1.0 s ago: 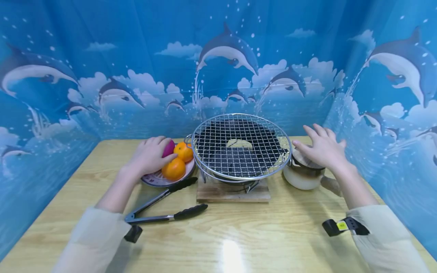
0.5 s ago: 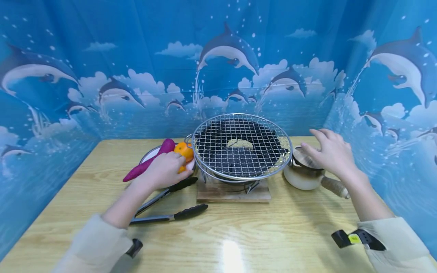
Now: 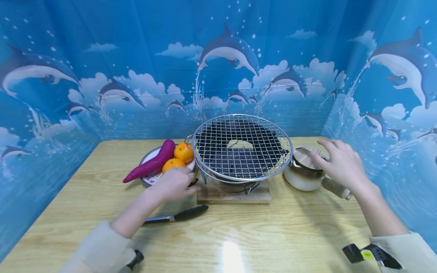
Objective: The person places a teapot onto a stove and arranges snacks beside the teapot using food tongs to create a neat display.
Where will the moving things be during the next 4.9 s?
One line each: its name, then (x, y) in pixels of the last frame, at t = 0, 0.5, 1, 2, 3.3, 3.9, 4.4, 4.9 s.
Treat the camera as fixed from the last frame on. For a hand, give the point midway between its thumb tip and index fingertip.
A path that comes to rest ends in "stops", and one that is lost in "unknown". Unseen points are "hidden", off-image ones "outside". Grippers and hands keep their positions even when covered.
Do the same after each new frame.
left hand: (195, 188) (207, 195) (210, 199) stops
right hand: (314, 146) (329, 162) (335, 174) (329, 188) (333, 189) stops

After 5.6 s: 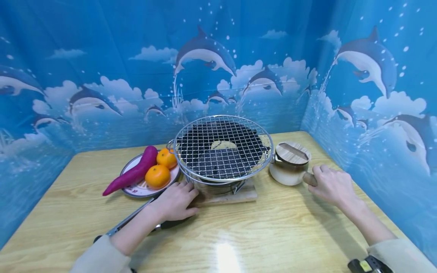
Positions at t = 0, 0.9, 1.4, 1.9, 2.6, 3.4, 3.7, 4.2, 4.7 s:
ceramic teapot with wooden lid and side handle: (290, 164) (297, 157) (301, 149) (304, 138) (303, 127) (300, 113) (290, 111) (277, 109) (265, 109)
right hand: (316, 182) (325, 178) (330, 170) (335, 161) (336, 149) (337, 137) (327, 135) (313, 132) (300, 130)

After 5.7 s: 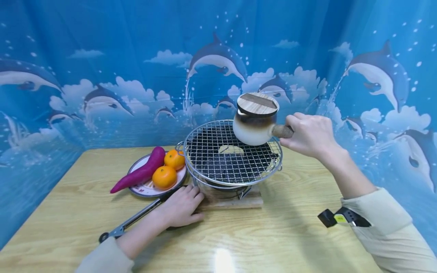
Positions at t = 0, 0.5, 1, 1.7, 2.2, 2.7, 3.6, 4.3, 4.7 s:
left hand: (202, 208) (202, 207) (204, 207) (203, 207) (203, 207) (203, 207) (202, 208) (197, 207) (188, 211)
right hand: (288, 136) (285, 135) (285, 136) (282, 134) (281, 134) (280, 134) (298, 138) (294, 180) (276, 193)

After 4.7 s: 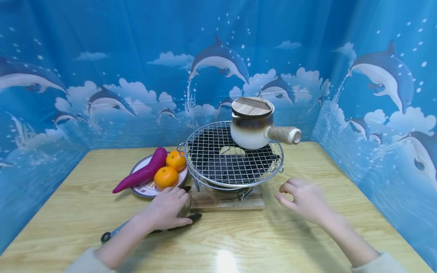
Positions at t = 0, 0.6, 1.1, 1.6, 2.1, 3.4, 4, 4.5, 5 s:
metal tongs with black tips: (154, 218) (154, 218) (154, 218) (154, 218) (154, 218) (155, 218) (153, 218) (149, 216) (144, 207)
left hand: (189, 212) (174, 212) (163, 218) (160, 218) (161, 216) (160, 215) (157, 217) (152, 216) (150, 207)
right hand: (277, 194) (258, 206) (255, 210) stops

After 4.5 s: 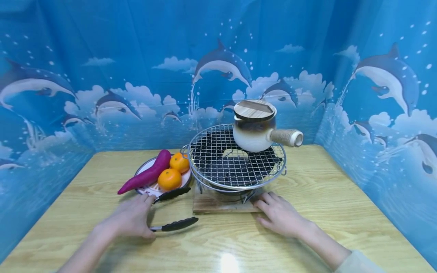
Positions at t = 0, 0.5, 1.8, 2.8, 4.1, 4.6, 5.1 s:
metal tongs with black tips: (152, 217) (148, 207) (137, 196) (137, 194) (137, 194) (136, 193) (137, 191)
left hand: (155, 216) (154, 208) (140, 196) (139, 195) stops

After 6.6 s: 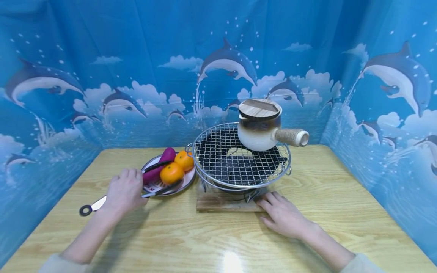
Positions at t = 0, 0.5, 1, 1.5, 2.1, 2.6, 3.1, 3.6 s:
metal tongs with black tips: (140, 188) (139, 184) (135, 178) (131, 174) (126, 170) (127, 164) (134, 160) (142, 157)
orange mandarin: (172, 174) (172, 170) (170, 163) (168, 159) (166, 152) (169, 147) (177, 144) (186, 141)
left hand: (141, 187) (140, 185) (136, 181) (134, 177) (130, 171) (131, 166) (137, 163) (144, 160)

